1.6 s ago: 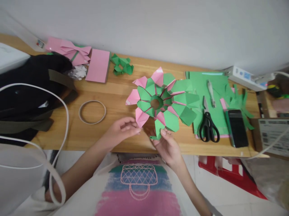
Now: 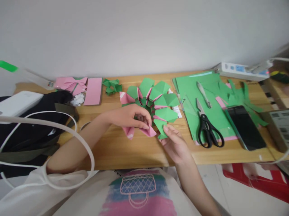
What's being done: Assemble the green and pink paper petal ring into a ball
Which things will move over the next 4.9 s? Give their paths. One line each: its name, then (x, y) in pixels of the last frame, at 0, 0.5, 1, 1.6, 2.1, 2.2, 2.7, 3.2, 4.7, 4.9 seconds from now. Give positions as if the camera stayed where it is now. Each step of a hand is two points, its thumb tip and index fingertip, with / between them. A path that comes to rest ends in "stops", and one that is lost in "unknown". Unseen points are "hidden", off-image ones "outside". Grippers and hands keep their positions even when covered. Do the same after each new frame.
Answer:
green and pink paper petal ring: (148, 107) (144, 104) (144, 104) (145, 104) (145, 104) (145, 104) (145, 104) (145, 104) (145, 103) (147, 102)
folded green paper petal: (161, 128) (160, 122) (160, 121) (160, 121) (160, 121) (159, 121) (159, 122) (159, 122) (157, 125) (157, 126)
left hand: (150, 128)/(151, 129) (153, 122)/(150, 123) (153, 124)/(148, 124) (151, 125)/(147, 125) (152, 124)/(147, 125) (153, 125)/(147, 125) (153, 124)/(148, 124) (150, 122)/(149, 122) stops
right hand: (164, 127)/(164, 126) (162, 120)/(161, 119) (163, 121)/(163, 119) (163, 121)/(164, 118) (163, 121)/(164, 118) (163, 121)/(164, 118) (163, 122)/(163, 120) (163, 122)/(164, 121) (156, 127)/(156, 126) (153, 127)/(153, 132)

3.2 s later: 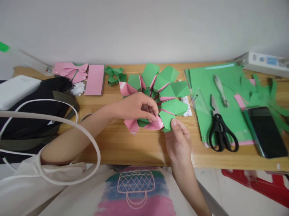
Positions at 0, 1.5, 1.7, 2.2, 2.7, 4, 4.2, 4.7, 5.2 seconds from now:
green and pink paper petal ring: (153, 98) (153, 96) (156, 96) (156, 98) (157, 97) (157, 98) stops
folded green paper petal: (167, 120) (165, 122) (165, 124) (167, 124) (167, 124) (185, 114) (184, 112) stops
left hand: (157, 120)/(156, 119) (156, 120)/(156, 118) (155, 121)/(156, 119) (158, 119)/(155, 122) (159, 114)/(156, 121) (119, 99)/(121, 94) (100, 92)/(100, 87) (114, 100)/(119, 89) (145, 105)/(144, 92)
right hand: (173, 120)/(174, 119) (163, 125)/(163, 123) (160, 125)/(160, 130) (159, 122)/(158, 122) (160, 122)/(159, 129) (201, 109)/(189, 120) (202, 116)/(189, 120) (186, 121)/(183, 122) (180, 121)/(181, 128)

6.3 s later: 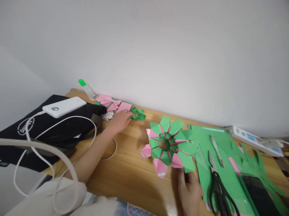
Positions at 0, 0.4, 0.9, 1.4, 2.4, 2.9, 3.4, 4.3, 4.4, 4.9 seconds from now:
folded green paper petal: (134, 117) (131, 121) (146, 175) (154, 183) (152, 183) (147, 194) (148, 193) (153, 195) (153, 194) (152, 188)
left hand: (129, 119)/(133, 117) (129, 119)/(131, 121) (142, 172)/(142, 172) (144, 177)/(148, 181) (153, 192)/(149, 194) (156, 192)/(150, 203) (152, 186)/(153, 199) (156, 189)/(150, 201) (156, 189)/(152, 201) (153, 181)/(149, 193)
right hand: (179, 168)/(179, 176) (180, 169)/(181, 178) (165, 188)/(162, 175) (157, 186)/(161, 183) (153, 190)/(155, 194) (159, 196)/(154, 190) (164, 202)/(150, 192) (156, 196)/(157, 195) (155, 189)/(156, 194) (157, 182)/(158, 193)

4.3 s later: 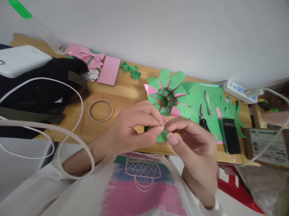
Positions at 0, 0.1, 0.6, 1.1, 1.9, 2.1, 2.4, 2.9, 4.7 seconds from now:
folded green paper petal: (160, 136) (160, 136) (159, 131) (159, 134) (160, 132) (156, 136) (136, 151) (138, 123) (138, 123)
black-handled scissors: (204, 122) (204, 122) (204, 122) (204, 122) (204, 122) (204, 122) (204, 122) (204, 122) outside
left hand: (165, 129)/(160, 139) (165, 129)/(162, 139) (161, 124)/(158, 134) (161, 126)/(158, 136) (162, 124)/(156, 133) (161, 127)/(155, 137) (144, 147)/(135, 153) (106, 117)/(108, 121) (144, 104)/(146, 80)
right hand: (166, 135)/(167, 134) (163, 131)/(165, 134) (166, 123)/(166, 133) (166, 127)/(169, 137) (164, 128)/(168, 134) (159, 135)/(167, 144) (139, 151)/(144, 158) (135, 132)/(140, 141) (279, 152)/(254, 143)

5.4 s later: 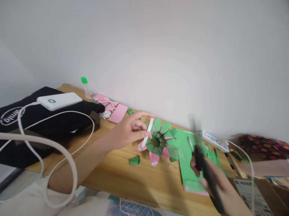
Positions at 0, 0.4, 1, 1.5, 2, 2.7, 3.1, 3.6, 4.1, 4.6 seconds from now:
folded green paper petal: (135, 160) (135, 160) (135, 160) (135, 160) (135, 161) (135, 163) (147, 166) (152, 158) (152, 156) (151, 156)
black-handled scissors: (210, 171) (189, 163) (194, 162) (190, 168) (186, 168) stops
long white tape strip: (147, 133) (150, 139) (147, 146) hidden hidden hidden hidden hidden hidden hidden
small white tape piece: hidden hidden hidden (124, 134) (143, 161) (145, 176) (164, 153) (171, 150) (177, 151) (176, 150)
left hand: (151, 134)/(153, 120) (153, 141)/(160, 126) (153, 142)/(159, 137) (115, 143)/(124, 136) (132, 165)/(142, 158) (132, 160)/(134, 161) (144, 164)/(143, 163) (144, 160)/(149, 160) (144, 162)/(150, 168) (144, 159)/(150, 162)

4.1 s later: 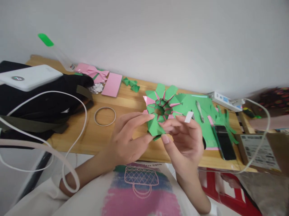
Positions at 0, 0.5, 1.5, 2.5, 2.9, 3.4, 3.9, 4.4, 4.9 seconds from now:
folded green paper petal: (155, 127) (154, 126) (154, 129) (150, 128) (149, 129) (148, 128) (152, 122) (148, 127) (151, 131)
small white tape piece: (189, 117) (186, 117) (172, 109) (156, 126) (156, 127) (156, 126) (155, 125) (152, 125) (156, 130)
left hand: (146, 134)/(153, 139) (145, 131)/(153, 133) (154, 125)/(155, 129) (153, 127)/(157, 132) (153, 128)/(156, 133) (152, 128)/(157, 132) (154, 126)/(157, 133) (146, 121)/(149, 129) (155, 128)/(154, 136)
right hand: (163, 135)/(178, 119) (159, 134)/(175, 117) (162, 126)/(166, 115) (160, 128)/(158, 141) (158, 128)/(161, 144) (157, 127)/(159, 143) (155, 129)/(157, 140) (163, 129)/(159, 134) (159, 131)/(160, 138)

